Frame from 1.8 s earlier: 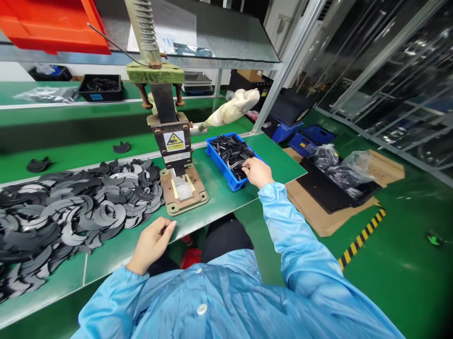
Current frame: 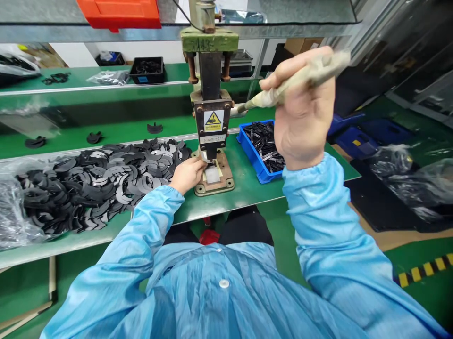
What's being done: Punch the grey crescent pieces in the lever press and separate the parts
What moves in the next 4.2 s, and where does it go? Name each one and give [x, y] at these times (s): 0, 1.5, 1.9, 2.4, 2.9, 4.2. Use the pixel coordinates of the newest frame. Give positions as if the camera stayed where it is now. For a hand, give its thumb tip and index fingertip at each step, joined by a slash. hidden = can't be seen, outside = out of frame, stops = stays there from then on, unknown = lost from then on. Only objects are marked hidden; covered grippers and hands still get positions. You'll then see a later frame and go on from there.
tape-wrapped press lever: [287, 88] hidden [248, 141] [248, 145] [252, 145] [249, 142]
grey crescent piece: hidden [68, 222] [76, 212] [109, 196] [200, 159] [207, 166]
left hand: [204, 167]/[207, 167] [73, 217]/[64, 221] [82, 215]/[70, 216] [125, 195]/[120, 195] [205, 164]/[198, 168] [112, 208]/[106, 207]

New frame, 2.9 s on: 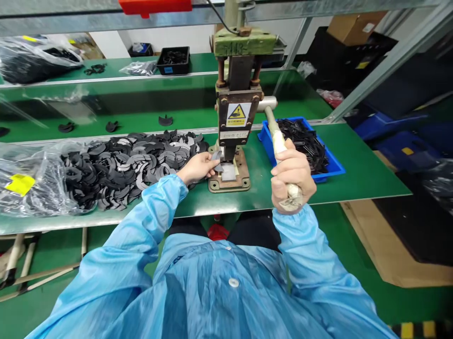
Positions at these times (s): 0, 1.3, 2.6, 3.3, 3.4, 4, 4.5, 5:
grey crescent piece: [218, 155] [225, 163] stops
grey crescent piece: hidden hidden [110, 186] [204, 169] [212, 163] [218, 156] stops
left hand: [222, 161]/[214, 164] [132, 194]/[128, 192] [110, 188]/[103, 187] [209, 167]/[201, 169] [218, 161]/[210, 164] [225, 157]/[215, 160] stops
right hand: [272, 179]/[274, 181] [274, 183]/[285, 179] [272, 182]/[284, 178] [271, 181]/[276, 180] stops

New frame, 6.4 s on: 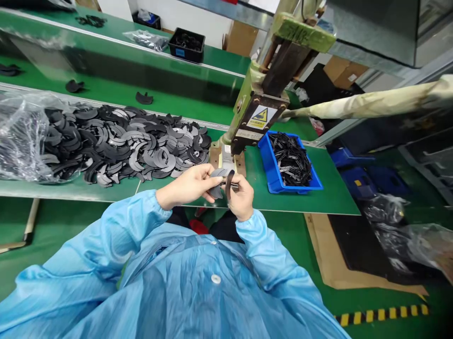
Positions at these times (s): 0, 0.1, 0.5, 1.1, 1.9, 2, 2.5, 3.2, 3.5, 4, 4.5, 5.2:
tape-wrapped press lever: [372, 104] [372, 104] [372, 104] [372, 104] [372, 104] [372, 104] [372, 104] [372, 104] [372, 104] [372, 104] [372, 104] [303, 149]
grey crescent piece: [229, 186] [230, 187] [228, 184] [228, 189] [208, 114] stops
grey crescent piece: [218, 179] [218, 180] [217, 180] [221, 191] [208, 114] stops
thin black strip: hidden hidden hidden hidden hidden hidden hidden [287, 169] [286, 169] [226, 198] [219, 164] [230, 159]
left hand: [229, 179]/[214, 182] [230, 180]/[216, 183] [228, 179]/[214, 180] [230, 185]/[222, 186] [208, 106]/[204, 108] [204, 110]/[202, 111] [210, 186]/[204, 195] [215, 188]/[208, 196] [214, 187]/[208, 195] [222, 205]/[224, 194] [217, 167]/[217, 166] [223, 160]/[228, 161]
right hand: [221, 187]/[223, 182] [223, 187]/[224, 185] [227, 188]/[224, 185] [229, 196]/[226, 190] [257, 190]/[255, 185] [257, 190]/[253, 185] [283, 187]/[278, 183] [291, 171]/[292, 169] [286, 171]/[288, 171] [231, 201]/[236, 189] [282, 165]/[300, 144] [293, 180]/[295, 188]

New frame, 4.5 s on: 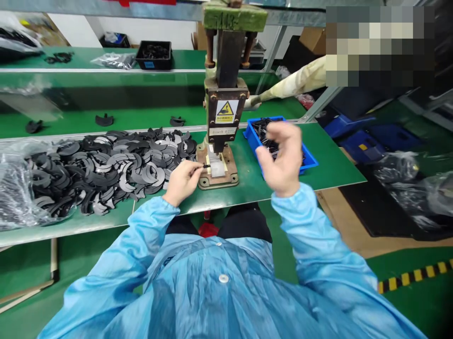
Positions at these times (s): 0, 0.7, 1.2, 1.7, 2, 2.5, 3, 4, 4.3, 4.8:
tape-wrapped press lever: [311, 75] [271, 134] [266, 134] [263, 134] [261, 134] [260, 134] [261, 134] [264, 141] stops
thin black strip: [205, 167] [217, 159] stops
grey crescent piece: hidden hidden hidden hidden [80, 200] [89, 195] [89, 193] [201, 160] [209, 155] [211, 158]
left hand: [202, 171]/[203, 169] [209, 162]/[215, 161] [172, 194]/[173, 188] [87, 203]/[79, 203] [88, 199]/[81, 198] [93, 201]/[94, 191] [95, 198]/[86, 193] [206, 158]/[199, 162] [215, 156]/[209, 156] [216, 157]/[213, 156]
right hand: [255, 155]/[267, 130] [266, 168]/[272, 176] unknown

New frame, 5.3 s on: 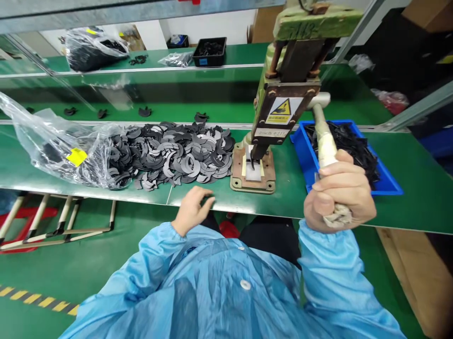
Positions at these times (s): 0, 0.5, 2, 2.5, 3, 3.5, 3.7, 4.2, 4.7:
tape-wrapped press lever: [327, 153] [327, 153] [328, 151] [329, 152] [345, 143] outside stops
thin black strip: hidden hidden hidden hidden hidden [257, 181] [261, 192] [258, 192] hidden
grey crescent piece: [253, 163] [253, 163] [253, 163] [253, 163] [253, 164] [244, 183] [248, 198] [251, 200] [252, 205]
grey crescent piece: hidden [211, 153] [245, 155] [246, 155] [245, 156] [228, 181] [233, 193] [238, 196] [247, 208]
left hand: [213, 200]/[214, 196] [210, 161]/[215, 154] [248, 159]/[240, 159] [249, 161]/[239, 159] [251, 161]/[243, 161] [245, 178]/[232, 180] [251, 190]/[235, 189] [255, 191]/[237, 189] [252, 193]/[241, 189]
right hand: [316, 197]/[318, 198] [314, 194]/[318, 198] [321, 194]/[317, 199] [323, 195]/[319, 200] [357, 183]/[354, 176] [256, 188]/[261, 174] [243, 195]/[246, 191] [252, 198]/[249, 194] [250, 207]/[246, 203]

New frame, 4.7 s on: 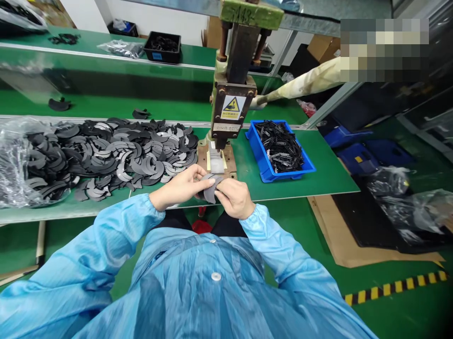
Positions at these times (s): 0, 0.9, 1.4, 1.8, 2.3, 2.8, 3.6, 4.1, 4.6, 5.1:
tape-wrapped press lever: [322, 77] [322, 77] [322, 77] [322, 77] [322, 77] [322, 77] [322, 77] [322, 77] [322, 77] [336, 72]
grey crescent piece: [215, 186] [194, 106] stops
grey crescent piece: [210, 189] [194, 106] stops
thin black strip: hidden hidden hidden hidden hidden [274, 156] [224, 182] [226, 195] [222, 188] [215, 153]
left hand: [216, 180]/[207, 178] [188, 108]/[184, 107] [188, 144]/[186, 149] [200, 195]/[196, 200] [201, 196]/[197, 200] [201, 195]/[197, 200] [216, 197]/[216, 187] [220, 202]/[222, 197] [223, 193]/[219, 187] [212, 154]/[212, 153]
right hand: [216, 193]/[213, 190] [247, 180]/[244, 177] [246, 181]/[241, 180] [289, 166]/[288, 164] [267, 155]/[272, 152] [266, 158]/[271, 155] [235, 191]/[238, 175] [227, 198]/[229, 182] [226, 195]/[221, 179] [387, 67]/[357, 30]

